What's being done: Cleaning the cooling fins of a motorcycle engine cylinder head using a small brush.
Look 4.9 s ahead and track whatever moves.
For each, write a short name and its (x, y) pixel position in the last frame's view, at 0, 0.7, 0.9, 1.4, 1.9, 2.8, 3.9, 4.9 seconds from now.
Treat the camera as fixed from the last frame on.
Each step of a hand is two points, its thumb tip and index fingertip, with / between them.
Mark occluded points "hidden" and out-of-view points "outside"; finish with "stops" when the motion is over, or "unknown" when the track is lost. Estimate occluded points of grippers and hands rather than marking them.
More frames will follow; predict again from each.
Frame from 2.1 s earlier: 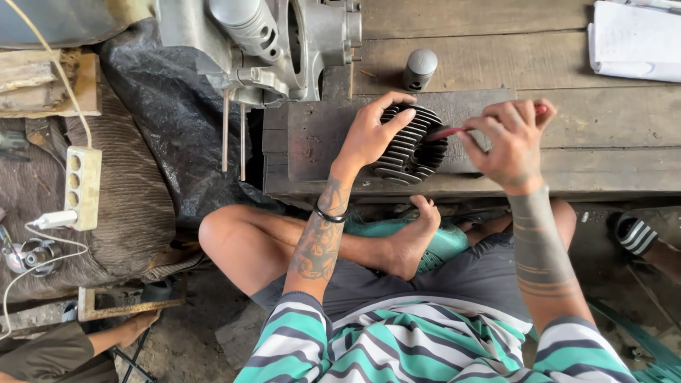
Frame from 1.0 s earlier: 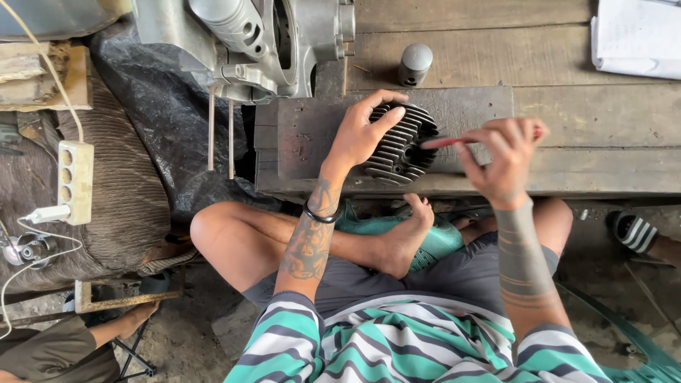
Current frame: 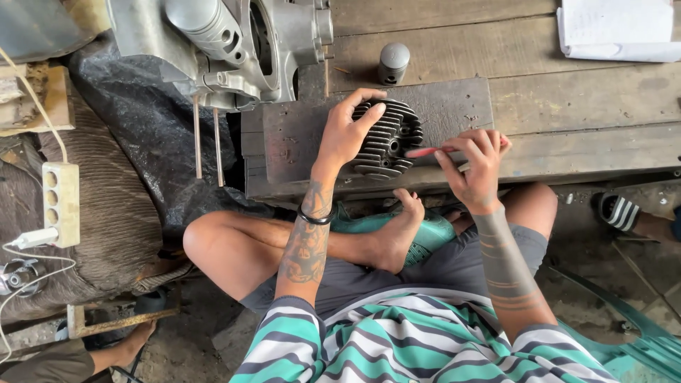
small red brush: (454, 148) (459, 145) (476, 133) (465, 133) (455, 124) (480, 123) (458, 121) (482, 115)
left hand: (383, 105)/(387, 94) (368, 103)/(368, 89) (359, 110)/(363, 93) (355, 112)/(360, 96) (356, 112)/(362, 96) stops
right hand: (440, 146)/(447, 143) (450, 141)/(455, 139) (461, 133)/(465, 132) (452, 131)/(455, 131) (438, 129)/(442, 124) (459, 125)/(466, 121) (437, 127)/(443, 123) (455, 120)/(465, 117)

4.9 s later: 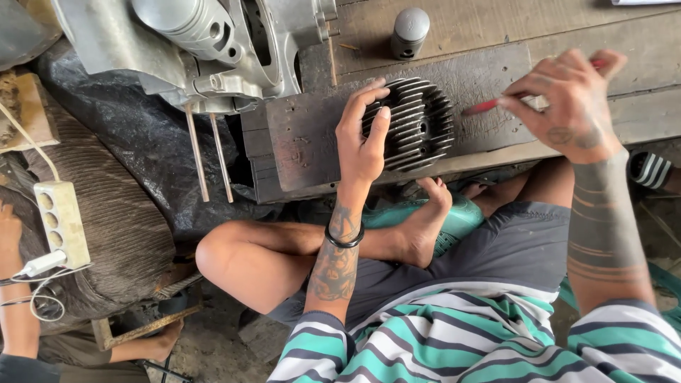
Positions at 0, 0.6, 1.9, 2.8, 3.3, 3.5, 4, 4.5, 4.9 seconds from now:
finned engine cylinder head: (412, 123) (415, 114) (413, 98) (422, 115) (423, 132) (421, 132) stops
small red brush: (527, 91) (515, 104) (516, 104) (521, 91) (507, 116) (511, 111) (509, 110) stops
right hand: (493, 99)/(505, 94) (511, 91)/(512, 109) (503, 106)/(516, 103) (495, 92)/(512, 95) (483, 114)/(501, 116) (488, 110)/(502, 114) (482, 110)/(500, 110) (481, 105)/(498, 106) (485, 104)/(501, 104)

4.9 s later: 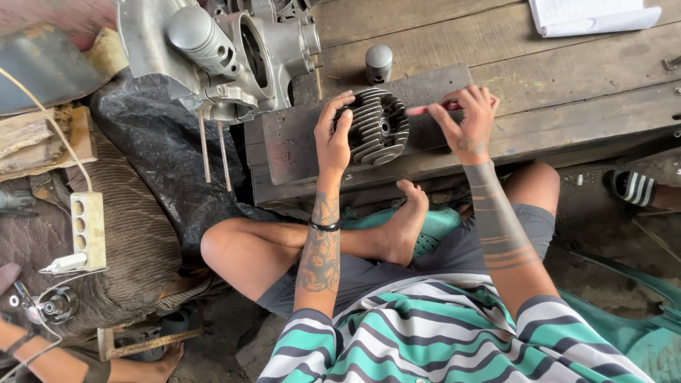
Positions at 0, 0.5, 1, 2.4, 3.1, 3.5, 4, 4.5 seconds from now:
small red brush: (447, 106) (442, 111) (443, 113) (439, 100) (422, 132) (425, 128) (414, 134) (419, 127)
right hand: (430, 105)/(444, 106) (427, 107)/(440, 107) (424, 112)/(436, 112) (414, 111)/(425, 106) (406, 133)/(413, 130) (403, 134)/(411, 133) (396, 136)/(405, 135) (397, 133)/(407, 131)

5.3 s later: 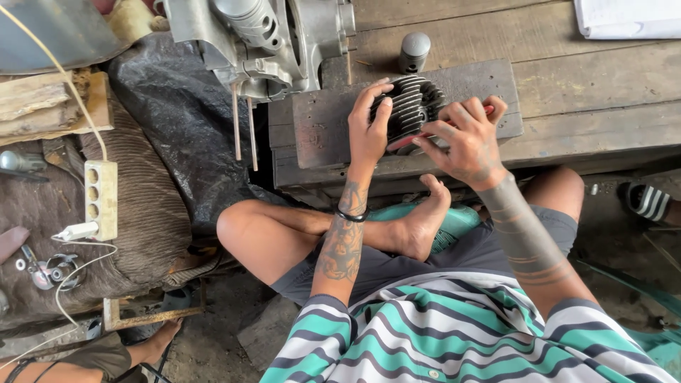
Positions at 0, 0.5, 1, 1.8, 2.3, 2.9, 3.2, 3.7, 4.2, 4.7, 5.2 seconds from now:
small red brush: (438, 130) (436, 131) (437, 128) (472, 117) (468, 114) (460, 119) (440, 124) (444, 124) (445, 122) (507, 96) (484, 108)
right hand: (415, 134)/(427, 131) (414, 135)/(426, 132) (415, 134)/(428, 131) (447, 120)/(459, 119) (442, 119)/(454, 117) (436, 123)/(450, 120) (420, 129)/(432, 124) (421, 129)/(434, 125) (417, 130)/(436, 123) (467, 104)/(492, 96) (461, 113)/(474, 105)

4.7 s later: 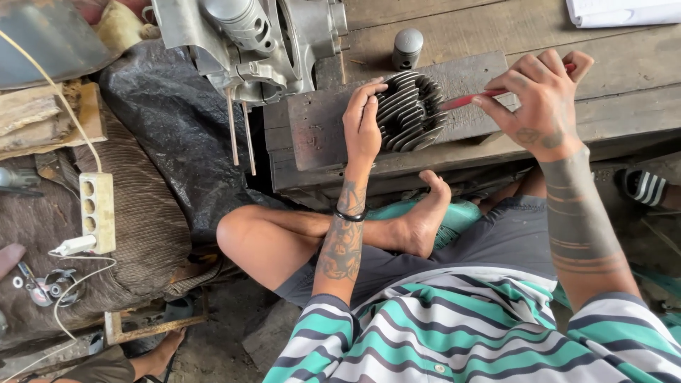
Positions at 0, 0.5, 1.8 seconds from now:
small red brush: (502, 89) (480, 102) (486, 98)
right hand: (463, 100)/(487, 90) (457, 108)/(470, 100) (452, 107)/(470, 97)

